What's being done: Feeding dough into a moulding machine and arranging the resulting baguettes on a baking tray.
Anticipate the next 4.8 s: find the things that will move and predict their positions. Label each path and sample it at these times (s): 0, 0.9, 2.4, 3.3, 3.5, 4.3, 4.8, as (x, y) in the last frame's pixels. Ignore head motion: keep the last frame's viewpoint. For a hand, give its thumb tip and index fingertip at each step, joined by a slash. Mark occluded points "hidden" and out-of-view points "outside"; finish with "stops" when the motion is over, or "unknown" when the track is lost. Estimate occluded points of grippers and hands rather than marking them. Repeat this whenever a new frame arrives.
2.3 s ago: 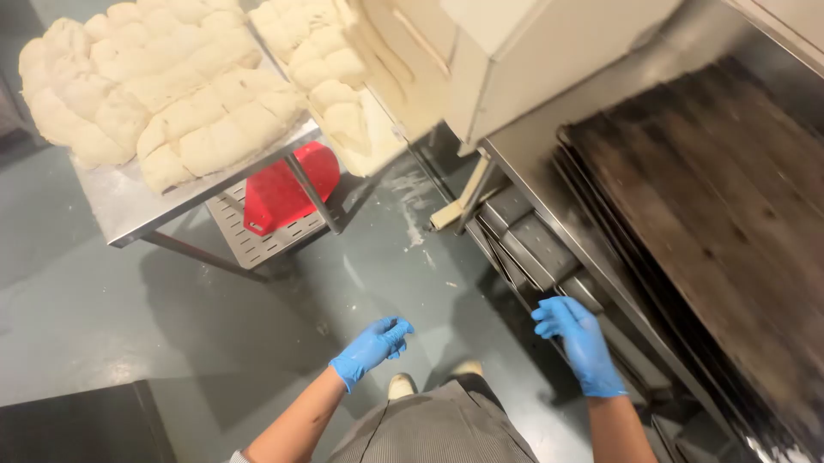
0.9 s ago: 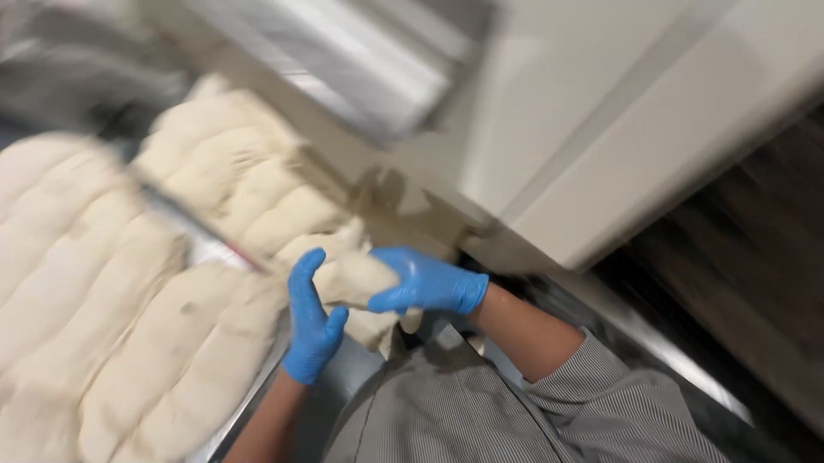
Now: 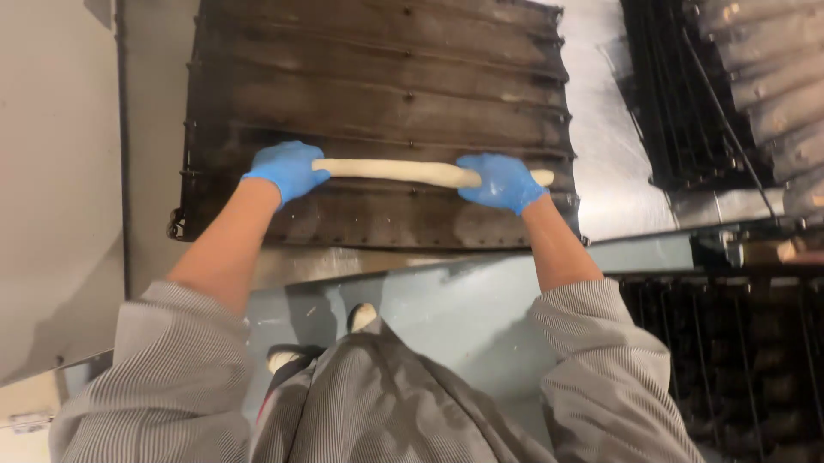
raw baguette: (418, 171) (401, 165) stops
raw baguette: hidden outside (400, 253) (374, 231) stops
left hand: (330, 183)/(321, 178) outside (334, 298)/(319, 280) outside outside outside outside
right hand: (464, 190)/(465, 176) (257, 358)/(251, 347) (453, 263)/(457, 247) outside/(85, 457) outside/(28, 455) outside outside

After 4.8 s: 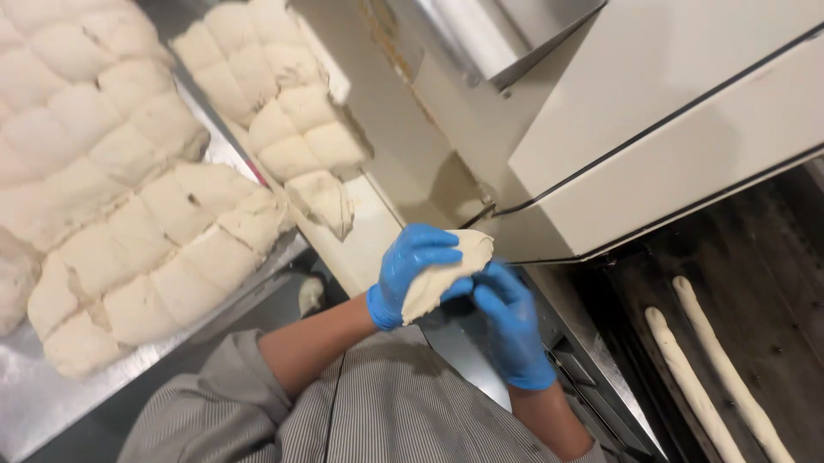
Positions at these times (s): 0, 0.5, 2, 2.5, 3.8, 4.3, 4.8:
piece of dough: (444, 268) (393, 111) hidden hidden hidden hidden hidden
piece of dough: (322, 199) (322, 199) (314, 191) (361, 231) (378, 232) (401, 96) outside
left hand: (461, 278)/(461, 252) outside (216, 192)/(222, 182) (290, 221)/(297, 206) (285, 141)/(366, 139) (327, 22)/(355, 6) outside
right hand: (490, 285)/(469, 254) (412, 90)/(400, 56) (302, 182)/(311, 188) (373, 243)/(370, 237) (409, 222)/(402, 192) (424, 115)/(423, 89) outside

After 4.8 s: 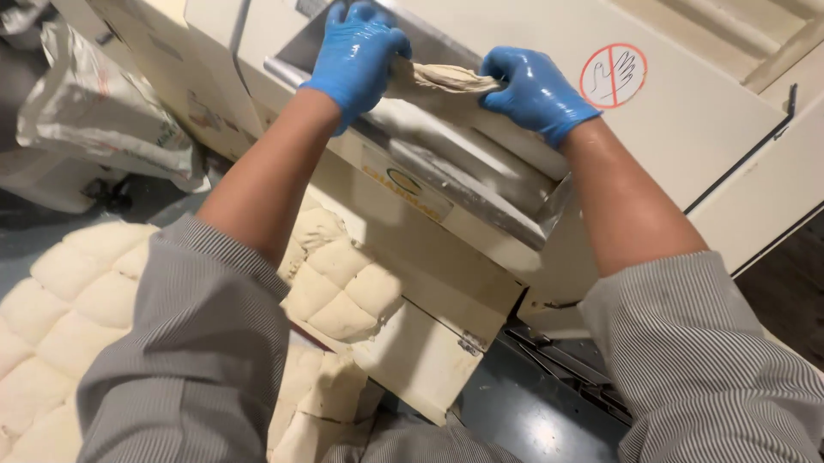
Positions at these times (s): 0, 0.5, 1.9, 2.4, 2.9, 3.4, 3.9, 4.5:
piece of dough: (444, 84) (440, 124) hidden hidden hidden hidden hidden hidden
piece of dough: (375, 288) (375, 288) (503, 357) (519, 401) (503, 279) (444, 96) (423, 123) hidden
left hand: (384, 66)/(402, 52) (313, 267)/(329, 259) (500, 359)/(489, 326) (528, 413)/(515, 391) (448, 258)/(439, 216) (390, 65)/(407, 52) (288, 268)/(301, 259) (287, 335)/(283, 324)
right hand: (484, 106)/(488, 86) (378, 268)/(386, 259) (532, 340)/(522, 317) (551, 398)/(538, 368) (544, 290)/(519, 261) (483, 119)/(487, 97) (374, 319)/(375, 313) (323, 307)/(327, 297)

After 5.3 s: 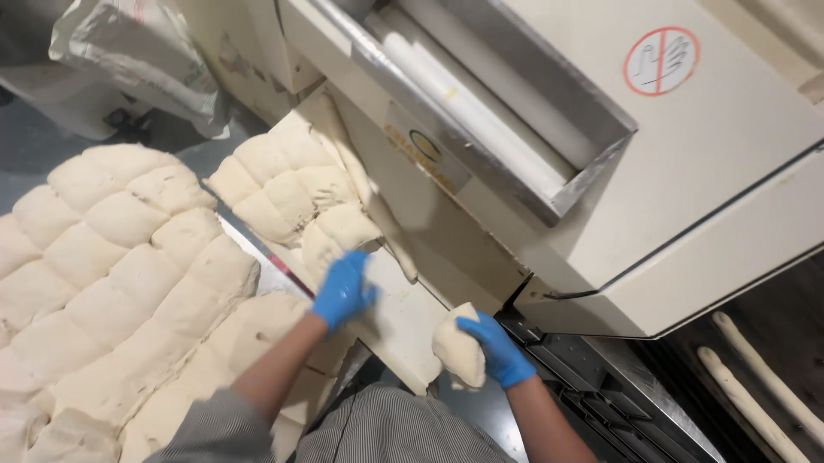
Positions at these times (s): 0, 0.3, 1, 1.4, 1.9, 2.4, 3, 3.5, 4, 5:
raw baguette: hidden hidden hidden hidden (412, 211) (382, 186) (532, 360) outside (816, 372) (821, 381)
raw baguette: (367, 190) (367, 190) (367, 190) (367, 190) (367, 190) (367, 190) hidden hidden hidden (378, 230)
piece of dough: (460, 345) (457, 317) (412, 350) (486, 110) (447, 57) hidden hidden hidden hidden hidden
left hand: (377, 292)/(367, 263) (460, 331)/(448, 292) (399, 322)/(400, 293) (406, 90)/(420, 53) (397, 56)/(395, 17) (347, 340)/(351, 325) (480, 373)/(478, 348) (793, 390)/(768, 365) (749, 318)/(750, 307) (412, 252)/(382, 242)
right hand: (460, 327)/(447, 319) (485, 340)/(474, 309) (445, 360)/(423, 326) (546, 126)/(531, 103) (443, 137)/(448, 112) (412, 243)/(423, 236) (621, 426)/(589, 377) outside outside (538, 373)/(531, 366)

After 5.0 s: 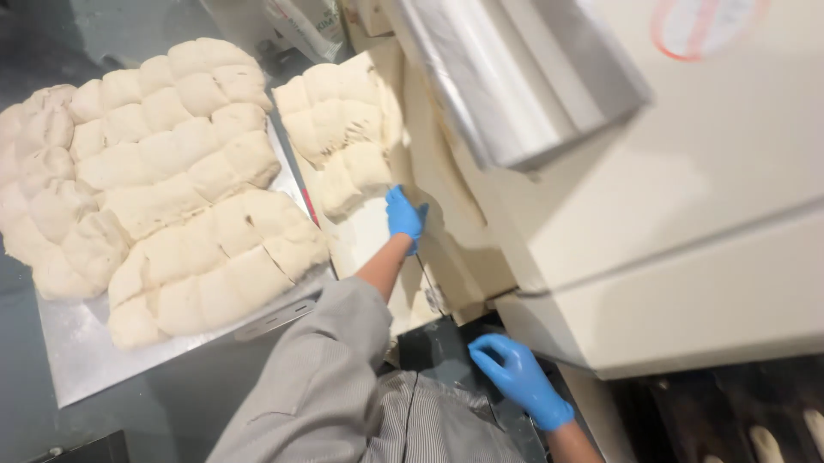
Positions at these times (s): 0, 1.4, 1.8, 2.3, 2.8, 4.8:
raw baguette: (402, 174) outside outside outside outside outside
raw baguette: (457, 174) hidden hidden hidden hidden outside
right hand: (475, 354)/(474, 347) outside outside outside outside outside

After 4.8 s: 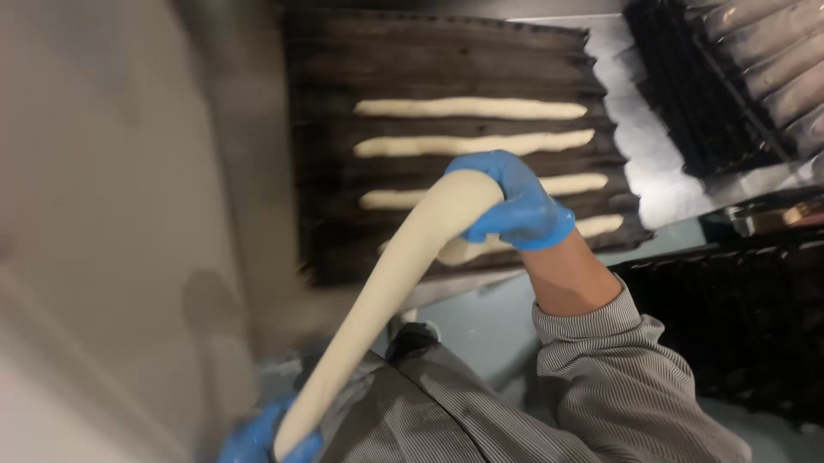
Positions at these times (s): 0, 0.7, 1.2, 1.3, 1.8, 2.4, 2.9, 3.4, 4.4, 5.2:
dark grooved baking tray: (457, 141) (457, 141) (457, 141) (457, 141) (457, 141) (457, 141) (457, 141) (457, 141) (457, 141) (467, 118)
raw baguette: (399, 264) (452, 99) (486, 66) stops
raw baguette: hidden hidden hidden hidden outside outside outside (342, 454) (425, 40) (446, 33)
left hand: outside/(301, 423) (406, 95)/(400, 86) (476, 252)/(457, 224) (449, 327)/(423, 299) outside outside outside outside (350, 46)/(342, 39) (383, 46)/(367, 12)
right hand: (480, 240)/(447, 203) (550, 89)/(546, 70) (522, 125)/(518, 110) (468, 199)/(459, 190) outside outside/(1, 461) outside outside (510, 46)/(509, 36) (453, 253)/(443, 273)

